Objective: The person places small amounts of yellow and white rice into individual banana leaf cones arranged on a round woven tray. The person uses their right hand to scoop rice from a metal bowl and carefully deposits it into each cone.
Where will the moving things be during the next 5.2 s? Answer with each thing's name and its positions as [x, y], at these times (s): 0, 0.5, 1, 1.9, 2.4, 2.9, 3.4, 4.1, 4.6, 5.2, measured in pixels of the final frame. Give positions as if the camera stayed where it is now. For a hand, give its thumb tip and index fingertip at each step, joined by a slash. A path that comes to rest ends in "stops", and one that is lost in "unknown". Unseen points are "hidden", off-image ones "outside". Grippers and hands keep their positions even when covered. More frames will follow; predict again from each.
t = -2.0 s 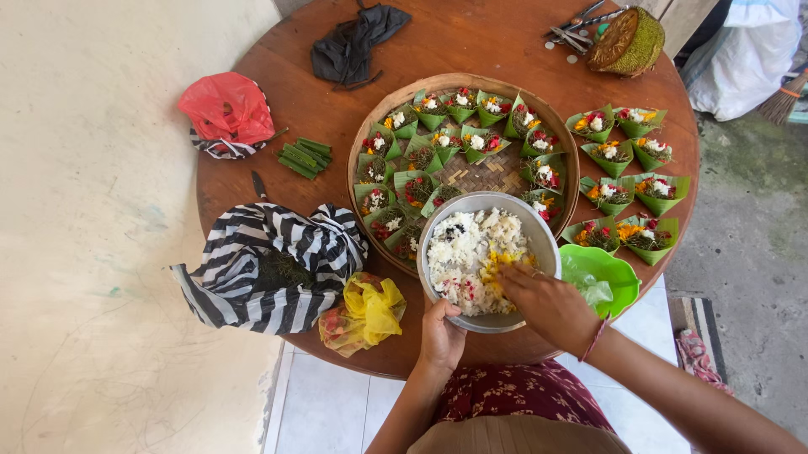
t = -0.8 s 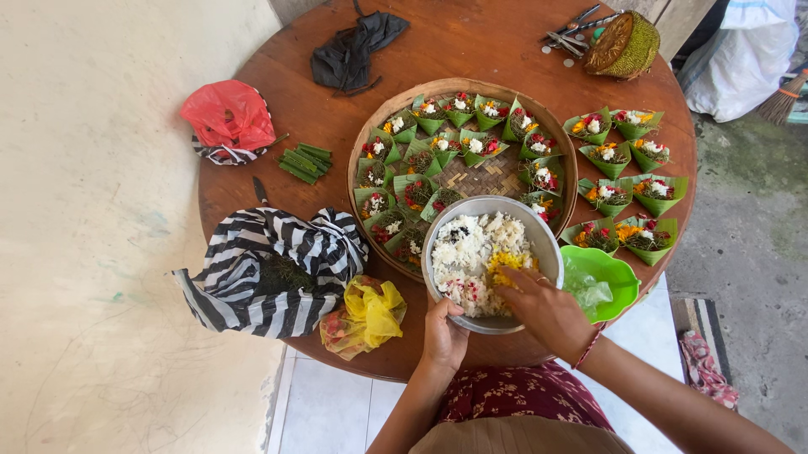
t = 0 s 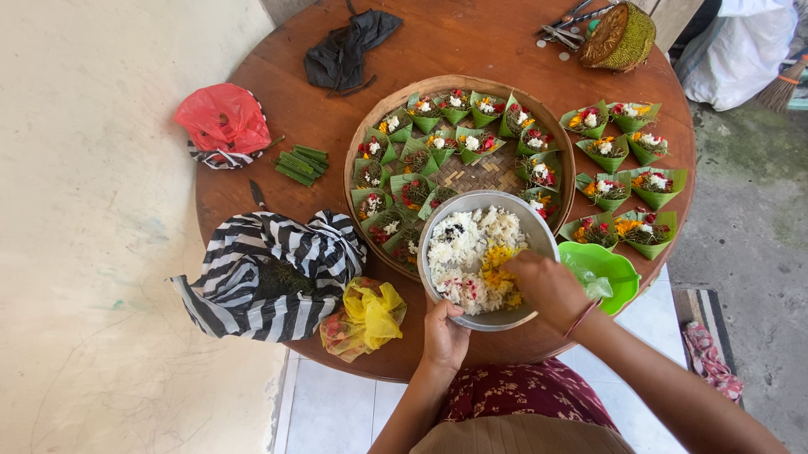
metal bowl of rice: [489, 260] [489, 260] [490, 263] [496, 268] [501, 267] [507, 269] [502, 269] stops
left hand: [456, 307]/[444, 268] [456, 307]/[448, 271] [454, 310]/[445, 275] [459, 317]/[449, 273] [459, 311]/[458, 275] [464, 314]/[462, 275] [461, 316]/[453, 270] [458, 315]/[453, 279] [455, 317]/[458, 282] [459, 316]/[453, 277]
right hand: [529, 278]/[508, 267] [501, 303]/[494, 278] [513, 298]/[495, 272] [516, 293]/[517, 270] [508, 309]/[508, 303] [522, 295]/[515, 279] [539, 300]/[519, 276] [536, 301]/[511, 304] [541, 289]/[527, 287] [527, 286]/[516, 276]

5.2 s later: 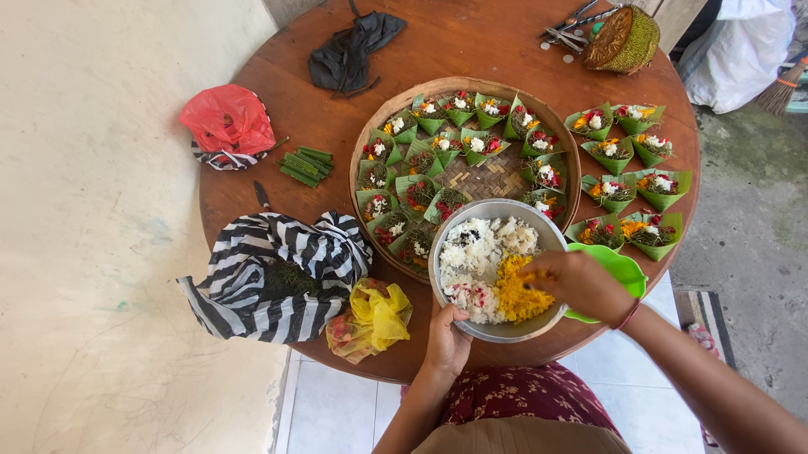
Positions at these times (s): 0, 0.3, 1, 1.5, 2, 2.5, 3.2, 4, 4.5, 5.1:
metal bowl of rice: [500, 270] [509, 275] [503, 270] [498, 266] [507, 266] [534, 273] [541, 249] [577, 244] [572, 244] [570, 239]
left hand: [461, 314]/[455, 275] [467, 311]/[470, 282] [465, 313]/[456, 270] [462, 308]/[453, 267] [469, 309]/[459, 267] [491, 311]/[487, 272] [515, 288]/[503, 260] [549, 283]/[527, 250] [546, 281]/[527, 251] [545, 275]/[522, 247]
right hand: [529, 284]/[518, 274] [541, 257]/[524, 231] [543, 308]/[535, 273] [539, 286]/[530, 275] [543, 296]/[533, 279] [563, 297]/[556, 280] [566, 236]/[572, 263] [596, 208]/[600, 252] [621, 207]/[582, 197] [628, 204]/[597, 200]

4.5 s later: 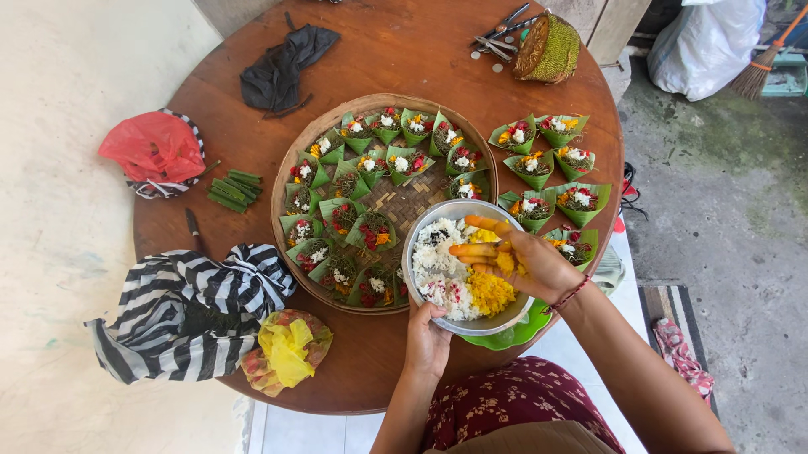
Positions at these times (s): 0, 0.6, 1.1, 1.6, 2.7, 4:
metal bowl of rice: [470, 267] [468, 262] [450, 257] [437, 255] [443, 250] [445, 261]
left hand: [438, 309]/[429, 275] [438, 303]/[426, 270] [423, 301]/[410, 272] [413, 295]/[398, 273] [417, 297]/[407, 266] [416, 311]/[400, 269]
right hand: [500, 234]/[466, 222] [512, 229]/[486, 224] [526, 122]/[523, 117] [511, 150]/[514, 136] [468, 241]/[441, 227] [479, 283]/[469, 266]

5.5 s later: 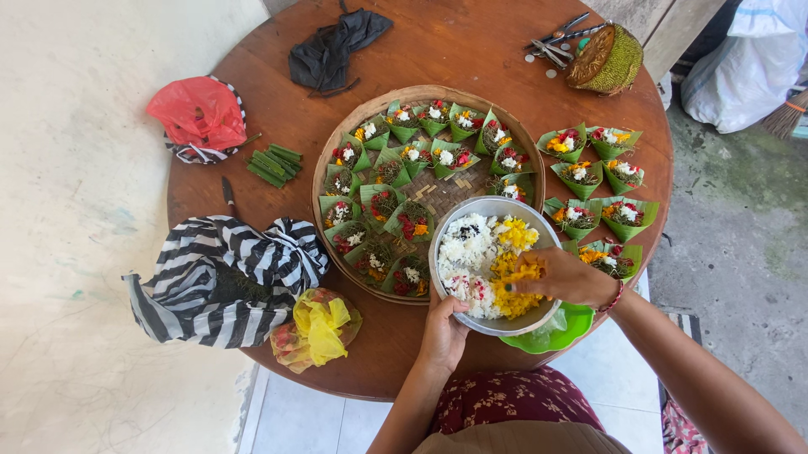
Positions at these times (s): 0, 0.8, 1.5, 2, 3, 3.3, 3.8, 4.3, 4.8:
metal bowl of rice: [497, 265] [491, 264] [487, 270] [473, 278] [407, 251] [397, 249] [390, 250] [395, 247] [405, 241]
left hand: [461, 305]/[448, 266] [455, 302]/[451, 271] [451, 308]/[445, 273] [438, 321]/[430, 284] [384, 294]/[375, 270] [376, 291]/[368, 269] [370, 291]/[363, 274] [372, 290]/[368, 271] [384, 289]/[369, 258]
right hand: [512, 290]/[518, 281] [505, 271]/[497, 272] [496, 267]/[487, 273] [487, 238]/[495, 283] [447, 196]/[430, 196] [436, 133]/[429, 133] [430, 150]/[436, 143] [430, 140]/[444, 144] [449, 266]/[436, 236]

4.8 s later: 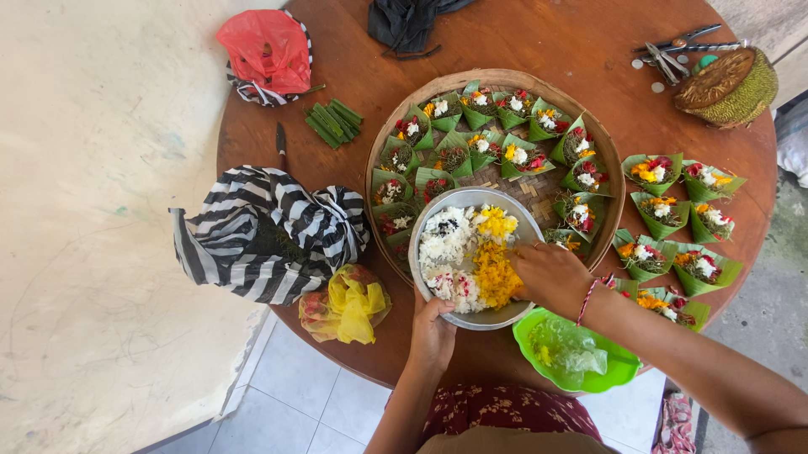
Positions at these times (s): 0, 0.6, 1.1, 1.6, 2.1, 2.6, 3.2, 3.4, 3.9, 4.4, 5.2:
metal bowl of rice: [478, 259] [491, 276] [502, 286] [513, 293] [512, 291] [506, 286] [494, 280] [492, 277] [472, 266] [457, 265] [442, 256]
left hand: [447, 305]/[433, 264] [456, 323]/[441, 276] [465, 332]/[452, 283] [473, 335]/[462, 289] [473, 332]/[462, 287] [469, 327]/[457, 283] [461, 321]/[447, 276] [458, 318]/[444, 275] [440, 308]/[429, 276] [429, 306]/[421, 281] [411, 302]/[412, 273]
right hand: [517, 294]/[510, 258] [530, 302]/[521, 276] [540, 306]/[535, 287] [534, 304]/[533, 300] [536, 280]/[547, 304] [552, 254]/[562, 296] [546, 285]/[524, 267] [539, 288]/[518, 270] [499, 140]/[496, 135] [479, 150]/[486, 146] [584, 262]/[574, 281]

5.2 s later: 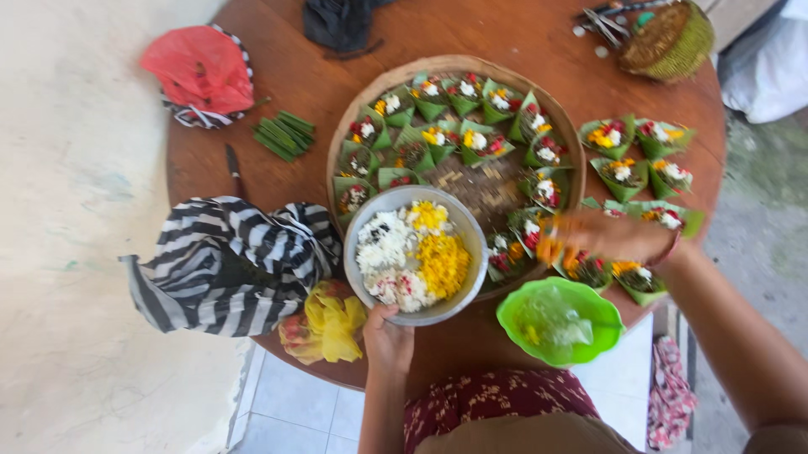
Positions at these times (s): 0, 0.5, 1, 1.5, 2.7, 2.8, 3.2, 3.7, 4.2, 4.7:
metal bowl of rice: [417, 255] [442, 271] [447, 284] [467, 289] [498, 300] [498, 301] [493, 296] [490, 294] [491, 292] [489, 314]
left hand: [392, 307]/[390, 276] [412, 326]/[411, 290] [417, 341]/[417, 303] [434, 346]/[437, 310] [456, 354]/[448, 306] [455, 356]/[445, 306] [452, 351]/[444, 302] [450, 351]/[442, 301] [451, 349]/[442, 299] [452, 369]/[434, 312]
right hand: [555, 237]/[549, 257] [537, 313]/[535, 300] [563, 327]/[562, 316] [591, 328]/[591, 310] [510, 344]/[509, 329] [516, 339]/[520, 327] [506, 356]/[497, 326] [500, 352]/[490, 321] [534, 325]/[526, 312] [523, 336]/[519, 320]

